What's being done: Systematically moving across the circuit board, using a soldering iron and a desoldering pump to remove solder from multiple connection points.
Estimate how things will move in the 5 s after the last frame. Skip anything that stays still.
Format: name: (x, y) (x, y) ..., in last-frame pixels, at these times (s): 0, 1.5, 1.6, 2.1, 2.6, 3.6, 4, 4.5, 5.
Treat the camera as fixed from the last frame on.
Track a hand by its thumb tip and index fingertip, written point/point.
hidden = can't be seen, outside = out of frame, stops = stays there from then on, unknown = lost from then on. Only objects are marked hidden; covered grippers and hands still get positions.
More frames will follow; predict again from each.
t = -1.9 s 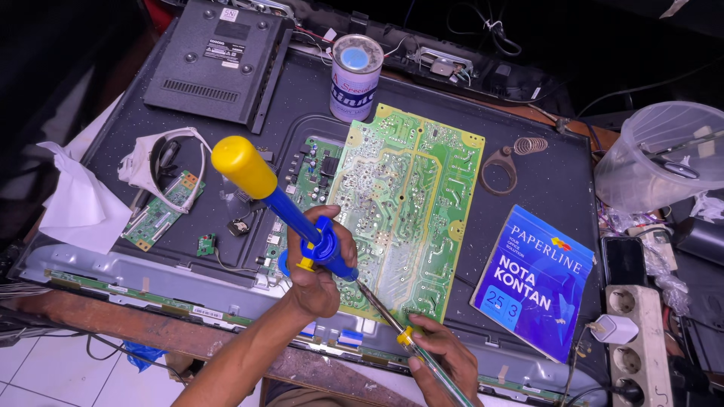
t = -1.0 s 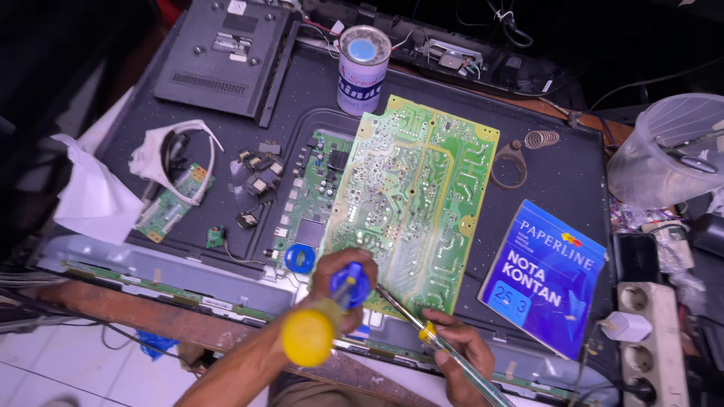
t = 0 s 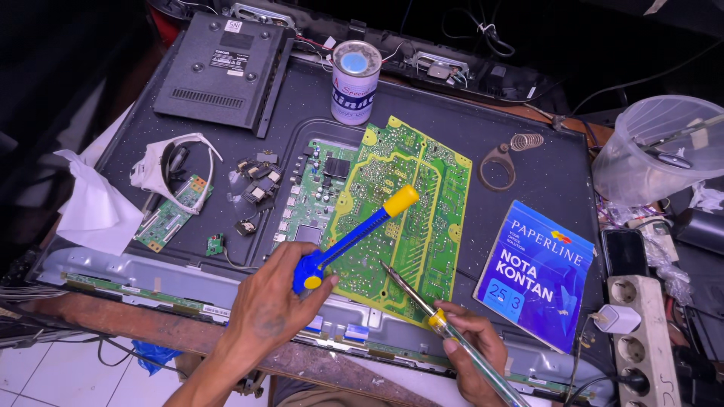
blue and yellow desoldering pump: (310, 269) (341, 236) (343, 234) (343, 236) (331, 241) outside (300, 318) (317, 277) (319, 279)
left hand: (335, 281)/(315, 257) (377, 262)/(331, 237) (377, 261)/(331, 236) (372, 262)/(332, 229) (370, 261)/(323, 211) outside/(340, 396) (327, 322)/(313, 308) (340, 281)/(328, 244) (339, 283)/(327, 244)
right hand: (447, 338)/(450, 322) (452, 339)/(453, 321) (451, 338)/(452, 320) (451, 341)/(453, 324) (459, 343)/(462, 325) (448, 338)/(449, 319) (448, 330)/(446, 314) stops

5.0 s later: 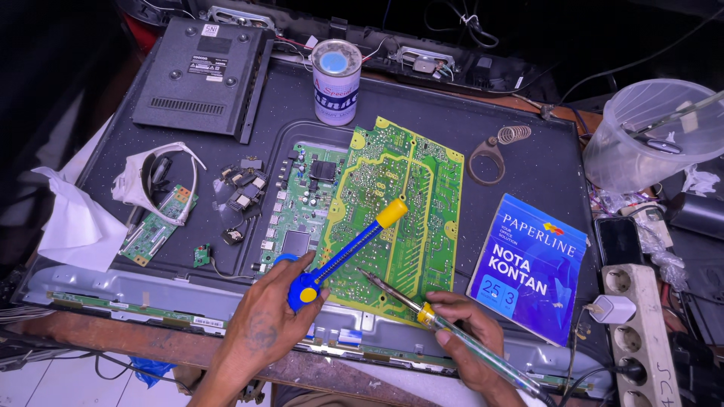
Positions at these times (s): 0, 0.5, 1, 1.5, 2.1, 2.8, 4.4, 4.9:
soldering iron with clear handle: (436, 319) (422, 338) (420, 343) (423, 339) (425, 334) (426, 333) (455, 338) (421, 356)
right hand: (439, 330)/(437, 314) (424, 358)/(427, 338) (423, 362)/(422, 341) (430, 358)/(429, 334) (431, 353)/(432, 329) (432, 351)/(433, 329) (468, 361)/(461, 334) (430, 385)/(430, 352)

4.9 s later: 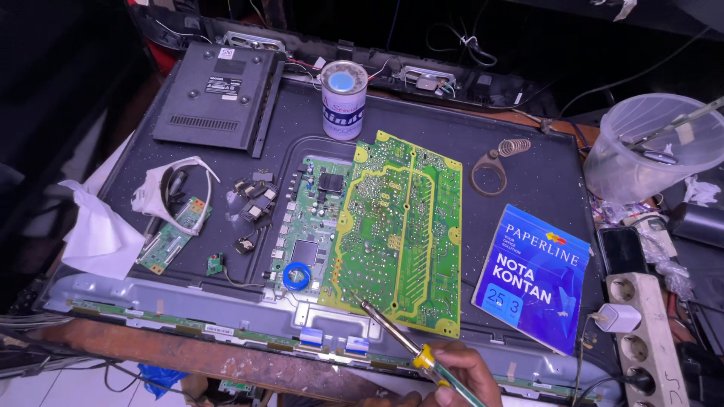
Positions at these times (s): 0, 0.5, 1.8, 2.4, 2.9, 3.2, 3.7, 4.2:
blue and yellow desoldering pump: hidden (379, 394) (326, 234) stops
soldering iron with clear handle: (428, 361) (481, 329) (430, 341) (420, 345) stops
large green and yellow circuit board: (397, 232) (397, 232) (413, 212) stops
right hand: (437, 389)/(437, 357) (483, 348)/(484, 324) (431, 355)/(431, 336) (422, 363)/(423, 343) stops

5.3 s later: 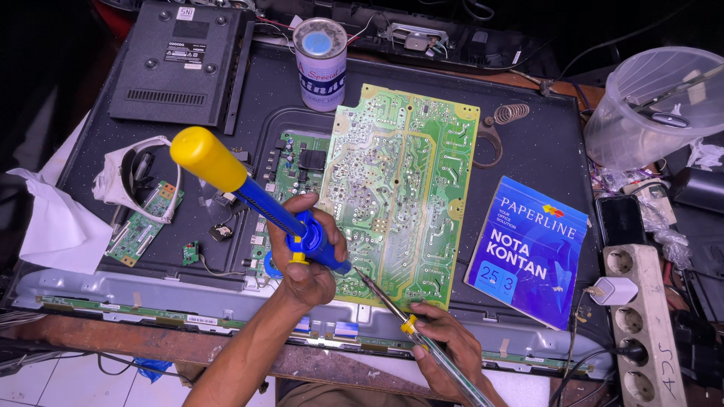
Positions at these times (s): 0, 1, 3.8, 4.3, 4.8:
blue and yellow desoldering pump: (301, 232) (342, 257) (336, 371) (326, 251) (308, 240)
soldering iron with clear handle: (414, 330) (424, 338) (460, 327) (437, 331) (431, 332)
large green and yellow circuit board: (397, 197) (403, 196) (407, 212) (407, 212) (406, 196)
left hand: (293, 270)/(311, 201) (362, 285)/(371, 233) (353, 364)/(365, 352) (321, 302)/(347, 219) (304, 277)/(320, 214)
right hand: (419, 346)/(418, 328) (428, 352)/(426, 332) (458, 351)/(463, 328) (439, 350)/(442, 328) (433, 348)/(434, 324)

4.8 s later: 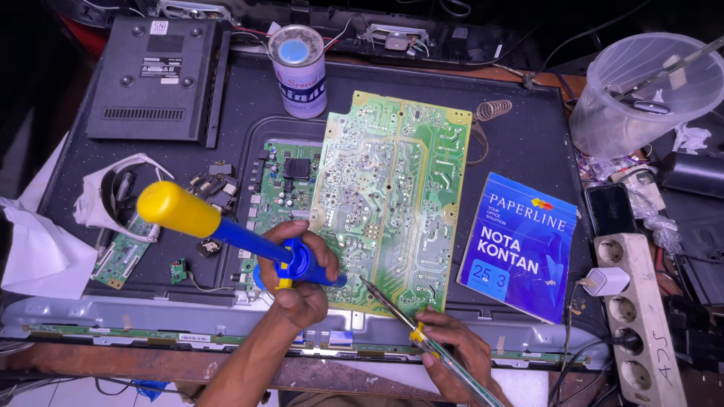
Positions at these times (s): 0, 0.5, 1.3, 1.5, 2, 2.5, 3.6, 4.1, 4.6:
blue and yellow desoldering pump: (288, 258) (298, 252) (312, 232) (317, 232) stops
soldering iron with clear handle: (423, 338) (420, 338) (430, 327) (432, 325) (427, 331) (427, 331) (431, 326) stops
left hand: (285, 297)/(300, 230) (291, 293)/(313, 225) (308, 264)/(332, 203) (314, 263)/(336, 202) (323, 263)/(342, 201) (321, 262)/(340, 200) stops
right hand: (425, 355)/(426, 331) (423, 356)/(424, 337) (434, 343)/(433, 325) (438, 339)/(436, 322) (430, 348)/(429, 330) (430, 348)/(426, 330) (438, 341)/(434, 322) stops

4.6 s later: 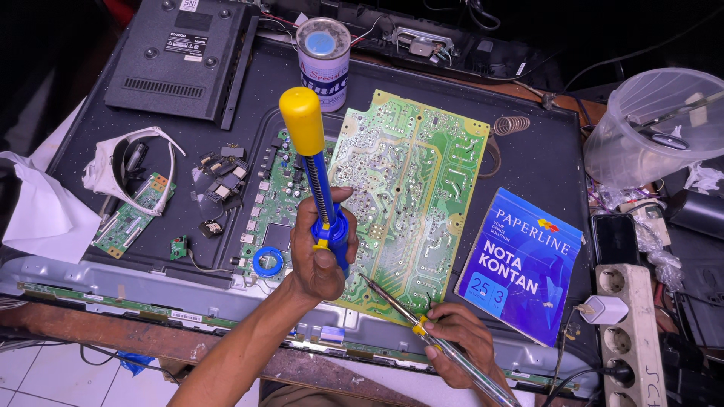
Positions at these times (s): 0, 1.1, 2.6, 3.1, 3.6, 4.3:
blue and yellow desoldering pump: (327, 223) (324, 222) (324, 221) (321, 222) (326, 227) (348, 228)
left hand: (324, 256)/(346, 196) (323, 254)/(345, 195) (317, 254)/(342, 194) (316, 255)/(339, 195) (320, 260)/(341, 198) (342, 260)/(366, 195)

